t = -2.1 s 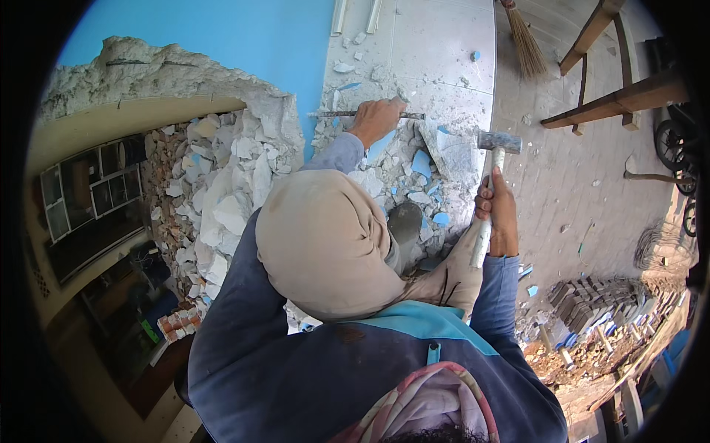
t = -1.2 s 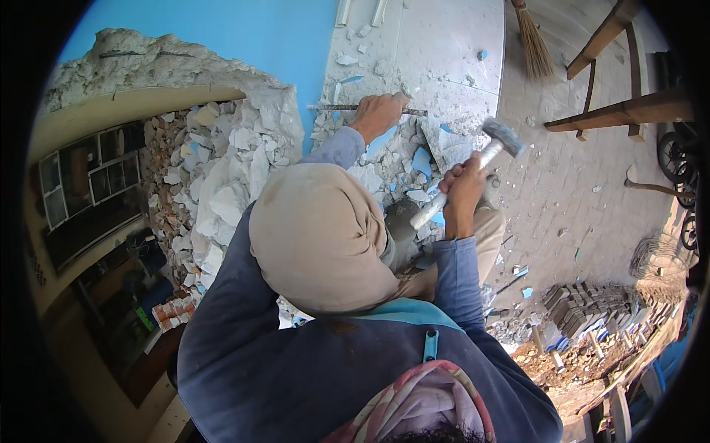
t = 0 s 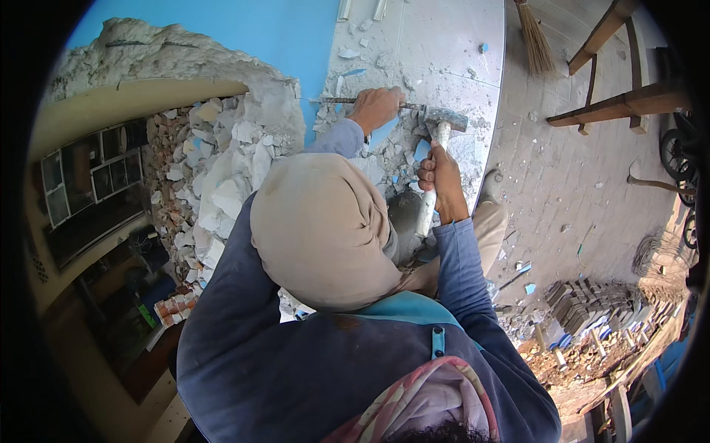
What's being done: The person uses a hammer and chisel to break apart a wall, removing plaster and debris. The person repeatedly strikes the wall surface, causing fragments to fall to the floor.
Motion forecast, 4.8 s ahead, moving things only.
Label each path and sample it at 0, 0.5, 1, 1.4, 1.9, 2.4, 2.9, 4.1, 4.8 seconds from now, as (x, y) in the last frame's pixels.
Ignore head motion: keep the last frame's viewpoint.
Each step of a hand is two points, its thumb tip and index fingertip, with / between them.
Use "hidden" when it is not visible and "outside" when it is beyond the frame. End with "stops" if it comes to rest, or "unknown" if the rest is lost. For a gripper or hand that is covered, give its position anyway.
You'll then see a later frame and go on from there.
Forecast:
club hammer with white handle: (438, 148) (455, 149) (449, 165) (483, 165) (490, 175) (470, 173) (449, 179) (330, 104) (278, 82)
steel rod chisel: (368, 103) (369, 103) (352, 113) (365, 121) (274, 153) (325, 111) (314, 116) (269, 113) (261, 95)
left hand: (400, 100)/(398, 98) (399, 99)/(396, 97) (379, 116)/(377, 108) (387, 119)/(385, 116) (282, 136)/(274, 150) (349, 92)/(331, 101) (340, 104)/(313, 108) (269, 89)/(275, 96) (248, 71)/(265, 84)
right hand: (435, 139)/(431, 155) (449, 143)/(449, 159) (442, 166)/(445, 177) (477, 165)/(477, 176) (484, 171)/(484, 182) (466, 174)/(466, 191) (442, 184)/(446, 198) (312, 171)/(347, 139) (258, 161)/(296, 121)

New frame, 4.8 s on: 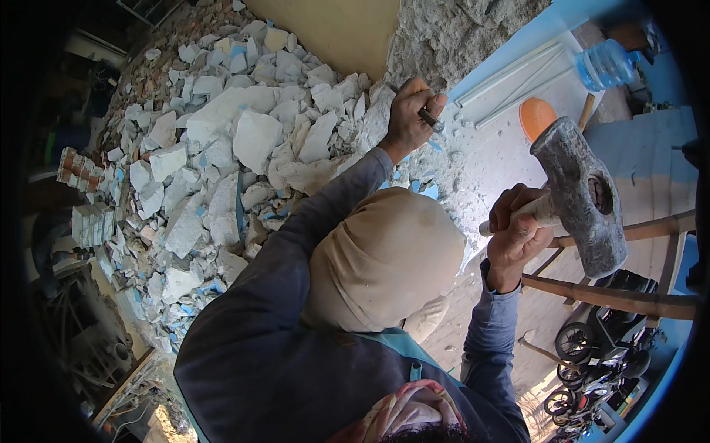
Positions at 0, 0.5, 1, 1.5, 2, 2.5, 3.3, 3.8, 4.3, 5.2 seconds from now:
club hammer with white handle: (560, 205) (523, 200) (485, 201) (513, 223) (481, 169) (481, 154) (505, 166) (485, 156) (530, 197) (562, 268)
steel rod chisel: (424, 114) (429, 112) (409, 133) (439, 129) (430, 116) (419, 105) (430, 108) (426, 102) (455, 136) (448, 118)
left hand: (448, 97)/(429, 109) (451, 98)/(431, 110) (444, 132)/(423, 136) (475, 137)/(455, 134) (456, 108)/(442, 120) (454, 95)/(438, 109) (456, 91)/(440, 107) (458, 87)/(442, 102) (491, 142)/(468, 140) (484, 112)/(460, 116)
right hand: (513, 212)/(501, 195) (496, 210)/(487, 201) (477, 209)/(464, 221) (510, 230)/(489, 243) (478, 192)/(507, 185) (482, 180)/(505, 175) (487, 184)/(507, 169) (476, 177)/(500, 183) (527, 212)/(515, 232) (517, 280)/(527, 245)

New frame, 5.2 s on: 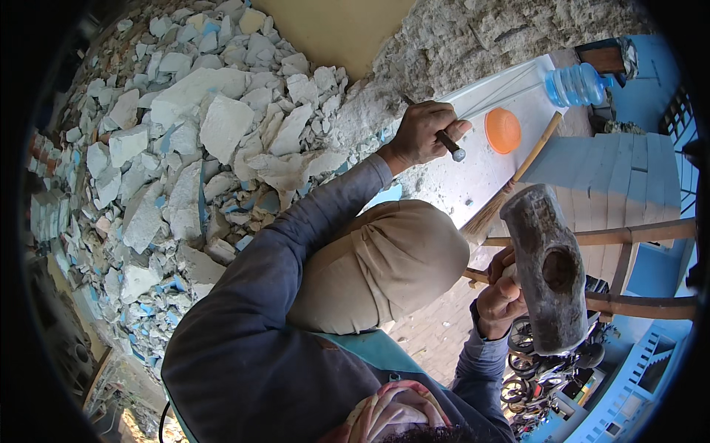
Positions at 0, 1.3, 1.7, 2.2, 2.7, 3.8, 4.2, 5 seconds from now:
club hammer with white handle: (535, 272) (546, 260) (513, 201) (499, 175) (506, 171) (579, 227) (539, 192) (450, 163)
steel rod chisel: (434, 128) (432, 125) (432, 128) (436, 113) (437, 110) (432, 106) (433, 106) (405, 99)
left hand: (470, 127)/(444, 127) (464, 120)/(444, 122) (464, 130)/(446, 130) (467, 106)/(443, 111) (468, 102)/(445, 108) (461, 98)/(440, 106) (461, 99)/(439, 106) (444, 95)/(430, 100)
right hand: (499, 283)/(503, 252) (512, 258)/(506, 231) (504, 224)/(489, 226) (492, 193)/(484, 202) (496, 192)/(487, 206) (553, 241)/(526, 223) (528, 213)/(505, 219) (449, 177)/(448, 198)

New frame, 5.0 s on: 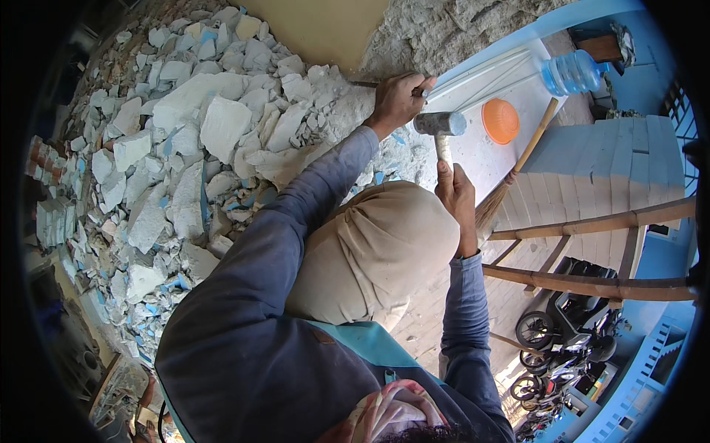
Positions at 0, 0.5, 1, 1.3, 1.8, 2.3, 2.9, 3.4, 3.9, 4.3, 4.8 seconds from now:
club hammer with white handle: (443, 148) (476, 191) (514, 220) (514, 196) (480, 192) (477, 247) (442, 293) (454, 298) (437, 245) (446, 258) (478, 294)
steel rod chisel: (395, 89) (415, 121) (419, 116) (422, 114) (431, 121) (440, 158) (418, 163) (413, 162) (408, 165) (405, 164) (413, 168)
left hand: (433, 82)/(420, 88) (454, 128)/(436, 129) (462, 124)/(440, 124) (460, 119)/(444, 121) (467, 133)/(459, 130) (487, 195)/(477, 174) (442, 197)/(440, 185) (433, 194)/(431, 184) (423, 191)/(424, 184) (418, 190)/(420, 185) (431, 200)/(430, 193)
right hand: (442, 162)/(443, 184) (474, 204)/(457, 223) (485, 228)/(478, 205) (496, 211)/(486, 204) (477, 200)/(460, 220) (481, 246)/(459, 259) (448, 291)/(432, 298) (463, 299)/(446, 300) (444, 241)/(430, 247) (456, 253)/(442, 252) (491, 293)/(478, 292)

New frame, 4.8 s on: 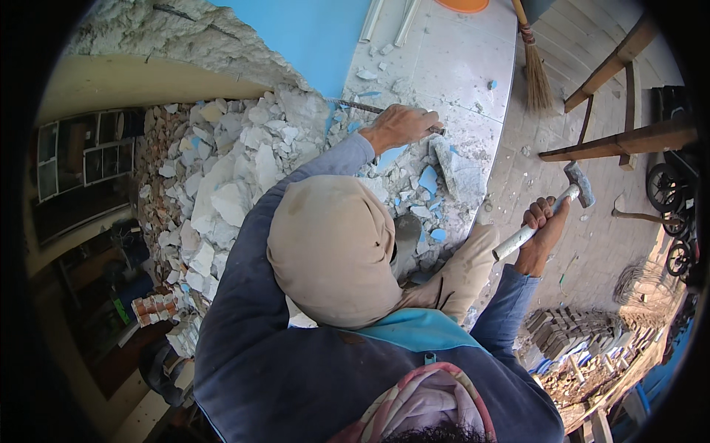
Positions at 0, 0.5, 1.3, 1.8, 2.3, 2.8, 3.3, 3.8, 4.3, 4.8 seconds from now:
club hammer with white handle: (555, 207) (536, 214) (468, 173) (533, 199) (498, 186) (508, 193) (500, 217) (547, 214) (465, 186) (452, 177)
steel rod chisel: (392, 115) (396, 105) (392, 97) (398, 98) (395, 98) (387, 113) (387, 114) (392, 112) stops
left hand: (437, 130)/(430, 123) (440, 119)/(437, 109) (441, 111)/(437, 103) (448, 115)/(447, 109) (442, 111)/(443, 104) (435, 128)/(431, 119) (431, 131)/(429, 123) (435, 129)/(432, 119) (432, 128)/(430, 121) (426, 129)/(426, 122)
right hand: (571, 198)/(553, 204) (547, 205)/(532, 213) (472, 171)/(459, 192) (542, 191)/(524, 205) (504, 178)/(484, 195) (511, 183)/(497, 201) (503, 209)/(491, 226) (555, 209)/(539, 219) (467, 181)/(458, 200) (455, 170)/(441, 189)

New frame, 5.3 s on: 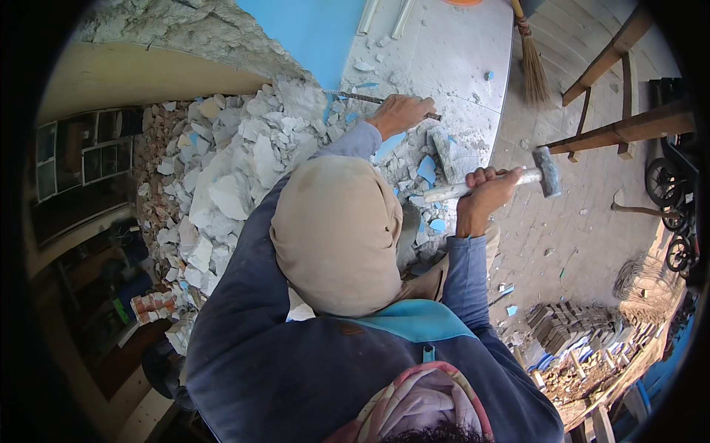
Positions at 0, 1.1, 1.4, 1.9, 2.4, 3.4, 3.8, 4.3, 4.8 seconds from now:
club hammer with white handle: (513, 179) (553, 205) (498, 186) (457, 174) (432, 164) (535, 187) (525, 178) (494, 166) (452, 158)
steel rod chisel: (389, 104) (387, 103) (380, 109) (373, 108) (372, 102) stops
left hand: (427, 114)/(425, 107) (420, 111)/(419, 105) (410, 118)/(415, 111) (406, 118)/(412, 109) (404, 109)/(402, 102) (407, 104)/(404, 96) (407, 105)/(401, 99) stops
right hand: (524, 168)/(505, 173) (571, 203)/(550, 194) (506, 183)/(493, 196) (461, 169)/(448, 187) (433, 158)/(423, 179) (552, 182)/(523, 175) (538, 172)/(513, 182) (501, 161)/(483, 179) (450, 158)/(442, 177)

